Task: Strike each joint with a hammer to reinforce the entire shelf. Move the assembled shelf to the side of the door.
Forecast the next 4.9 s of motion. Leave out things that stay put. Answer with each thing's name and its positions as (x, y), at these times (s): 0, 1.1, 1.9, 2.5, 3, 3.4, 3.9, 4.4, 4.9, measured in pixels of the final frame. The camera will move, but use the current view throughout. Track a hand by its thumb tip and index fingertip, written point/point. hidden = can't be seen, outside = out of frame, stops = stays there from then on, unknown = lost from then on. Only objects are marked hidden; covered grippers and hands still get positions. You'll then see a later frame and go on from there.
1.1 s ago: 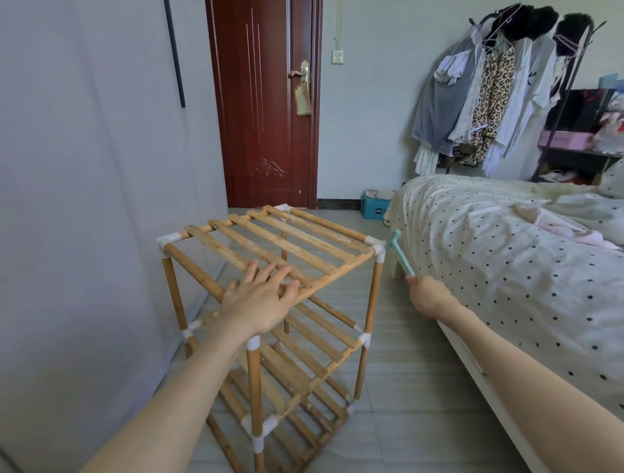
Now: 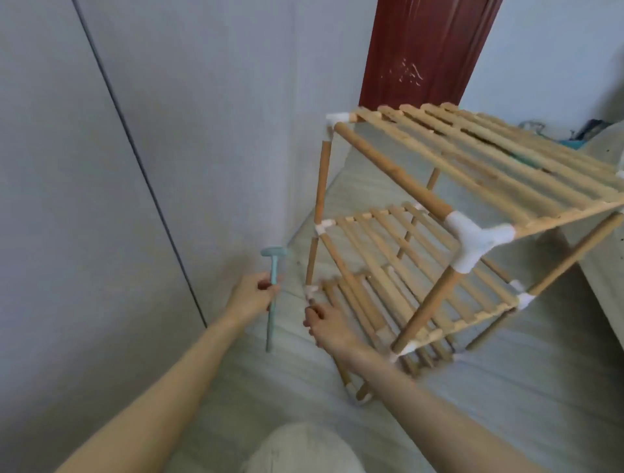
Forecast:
three-tier wooden slatted shelf: (429, 244) (429, 244) (422, 250) (419, 243) (478, 169) (517, 66) (503, 6) outside (393, 5)
small teal hammer: (273, 291) hidden (236, 354) (236, 354) (236, 354) hidden hidden hidden hidden
left hand: (279, 287)/(281, 283) (250, 355)/(248, 346) (375, 137)/(359, 160) (377, 107)/(394, 126) outside outside outside outside outside
right hand: (307, 308)/(297, 316) (326, 369)/(326, 377) (607, 141)/(595, 148) (539, 129)/(549, 158) outside outside outside outside outside

